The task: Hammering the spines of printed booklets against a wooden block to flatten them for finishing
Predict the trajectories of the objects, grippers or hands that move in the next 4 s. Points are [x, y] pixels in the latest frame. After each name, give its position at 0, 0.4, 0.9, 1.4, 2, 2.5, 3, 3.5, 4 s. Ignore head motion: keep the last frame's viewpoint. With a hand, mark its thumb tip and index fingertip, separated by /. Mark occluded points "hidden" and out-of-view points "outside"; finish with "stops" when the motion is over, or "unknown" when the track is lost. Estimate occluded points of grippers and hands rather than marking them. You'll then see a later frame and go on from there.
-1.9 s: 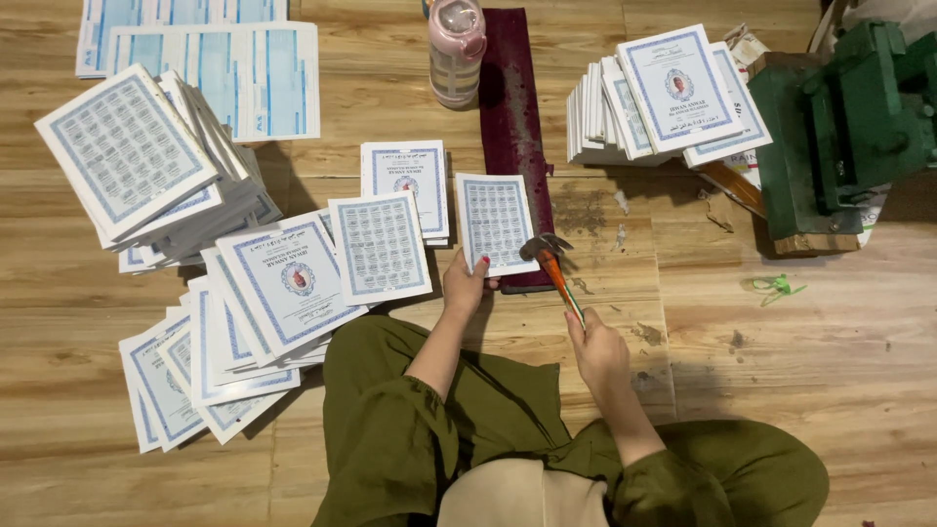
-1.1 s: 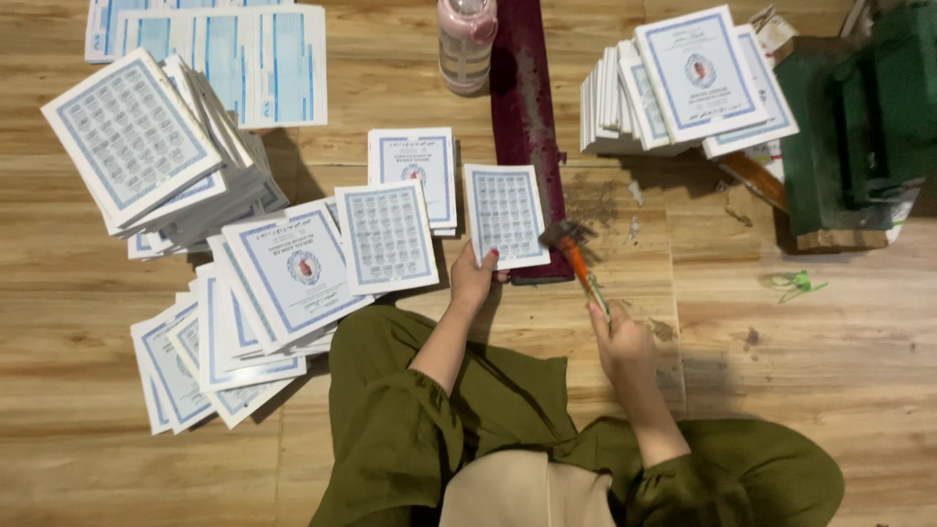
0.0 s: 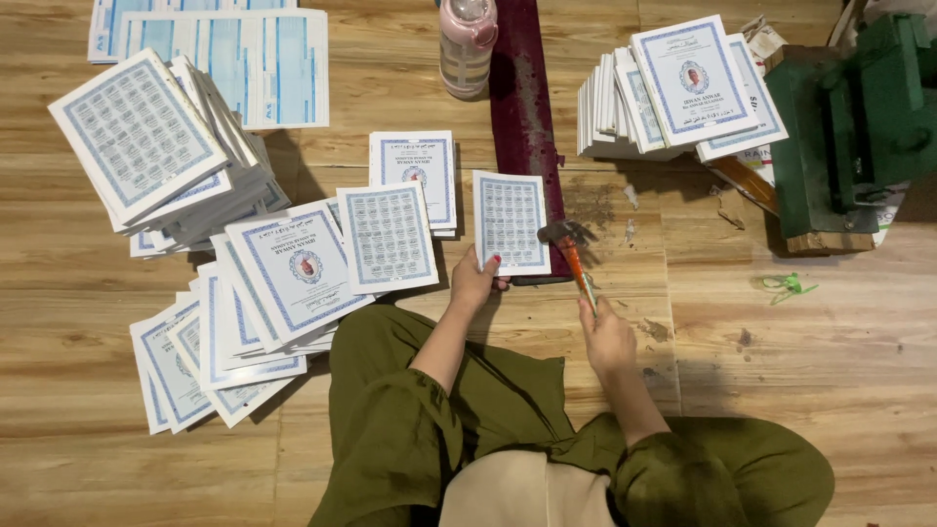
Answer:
claw hammer with orange handle: [580, 277] [582, 278] [573, 262] [575, 257] [623, 293] [600, 258] [583, 249] [589, 244] [604, 225]
right hand: [576, 304]/[586, 314] [577, 308]/[583, 315] [575, 287]/[586, 299] [576, 282]/[584, 300] [614, 315]/[605, 334] [594, 282]/[595, 291] [580, 277]/[586, 290] [587, 265]/[592, 277] [597, 246]/[598, 263]

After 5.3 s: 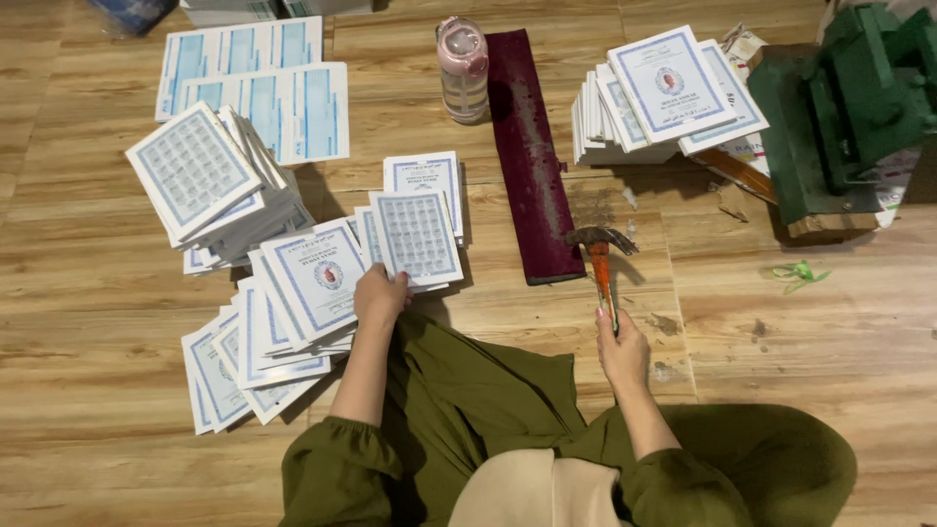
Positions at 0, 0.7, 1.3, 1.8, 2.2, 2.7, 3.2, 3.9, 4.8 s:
claw hammer with orange handle: [605, 290] [604, 288] [597, 288] [592, 288] [583, 291] [582, 292] [645, 287] [590, 295] [581, 233]
white booklet with blue border: [417, 237] [417, 222] [328, 258] [392, 240] stops
white booklet with blue border: [423, 179] [423, 179] [423, 179] [423, 179] [422, 183] [413, 134] [527, 237] [530, 240] [520, 233]
left hand: [407, 277]/[391, 276] [432, 260]/[439, 230] [347, 356]/[349, 292] [470, 231]/[421, 192] [465, 234]/[403, 191] [433, 163]/[423, 159] [523, 198]/[528, 191] [513, 271]/[499, 271] [504, 259]/[501, 252]
right hand: [603, 311]/[598, 328] [601, 312]/[596, 329] [595, 313]/[590, 330] [589, 314]/[587, 332] [582, 312]/[584, 331] [581, 317]/[580, 333] [635, 311]/[623, 324] [589, 314]/[590, 330] [577, 254]/[588, 265]

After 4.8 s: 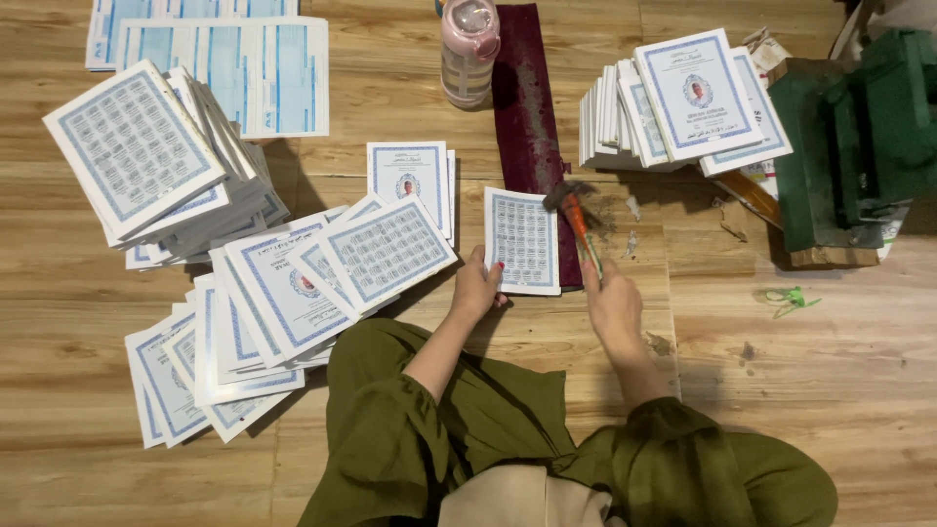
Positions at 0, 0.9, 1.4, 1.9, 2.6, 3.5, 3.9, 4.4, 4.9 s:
claw hammer with orange handle: [586, 244] [610, 240] [593, 272] [593, 272] [590, 277] [591, 286] [604, 287] [614, 282] [602, 281]
right hand: [581, 268]/[589, 278] [601, 267]/[602, 279] [588, 301]/[594, 310] [589, 301]/[596, 313] [591, 305]/[600, 317] [591, 316]/[603, 326] [601, 317]/[613, 326] [613, 311]/[622, 323] [601, 308]/[603, 324]

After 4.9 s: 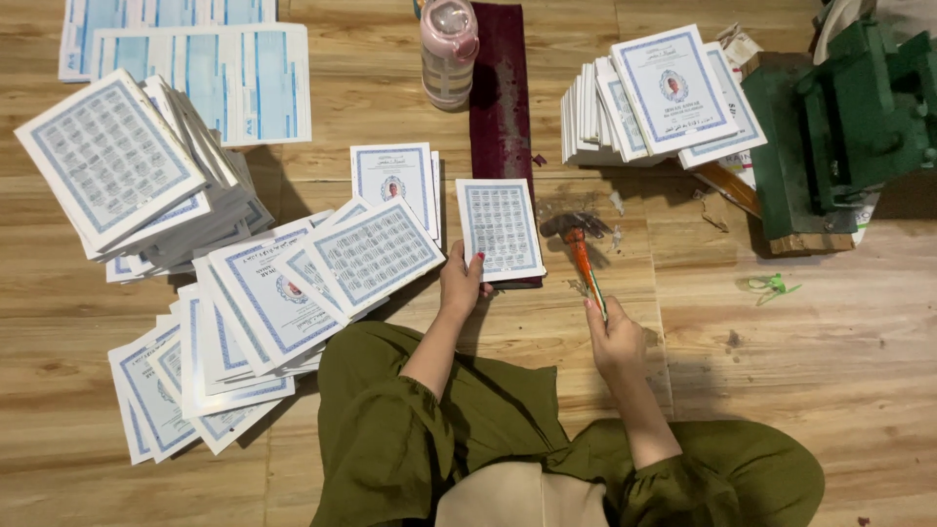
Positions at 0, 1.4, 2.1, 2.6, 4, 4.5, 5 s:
claw hammer with orange handle: [589, 275] [564, 287] [557, 277] [577, 266] [587, 299] [576, 287] [582, 288]
white booklet with blue border: [499, 230] [488, 224] [491, 225] [490, 227] [517, 249] [494, 227] [496, 229]
left hand: [480, 253]/[477, 245] [479, 260]/[457, 236] [481, 262]/[461, 236] [480, 263]/[459, 238] [521, 273]/[497, 253] [479, 259]/[469, 241] [478, 261]/[470, 245]
right hand: [589, 302]/[591, 317] [568, 314]/[581, 329] [555, 303]/[567, 314] [576, 291]/[584, 304] [587, 323]/[576, 342] [578, 318]/[583, 330] [579, 317]/[584, 326]

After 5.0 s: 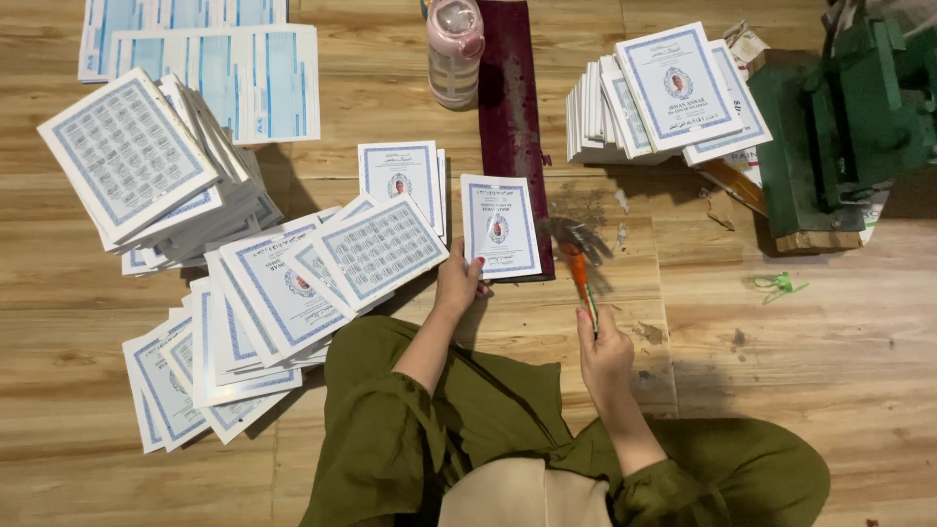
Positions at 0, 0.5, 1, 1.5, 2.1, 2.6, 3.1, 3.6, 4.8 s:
claw hammer with orange handle: [584, 285] [579, 277] [570, 280] [576, 255] [584, 258] [563, 257] [614, 215] [563, 242] [573, 254]
right hand: [580, 314]/[585, 323] [571, 305]/[579, 317] [569, 310]/[576, 324] [577, 280]/[588, 294] [581, 286]/[580, 303] [558, 284]/[567, 296] [584, 236]/[574, 243] [564, 266]/[569, 271] [566, 276]/[576, 289]

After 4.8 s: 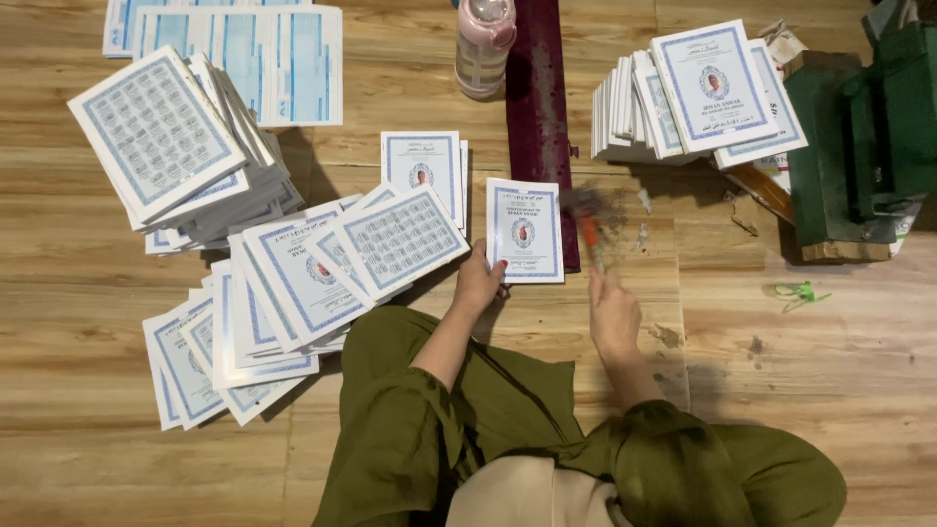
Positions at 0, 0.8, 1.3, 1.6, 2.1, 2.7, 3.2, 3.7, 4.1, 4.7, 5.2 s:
claw hammer with orange handle: [594, 252] [581, 230] [608, 225] [596, 226] [625, 263] [627, 280] [613, 285] [593, 278] [592, 275] [602, 249] [593, 256]
right hand: [587, 273]/[595, 288] [583, 251]/[592, 264] [598, 252]/[602, 265] [597, 251]/[601, 269] [624, 285]/[610, 303] [620, 306]/[612, 321] [605, 310]/[612, 322] [595, 304]/[605, 314] [588, 304]/[595, 318] [604, 274]/[604, 285] [588, 281]/[595, 293]

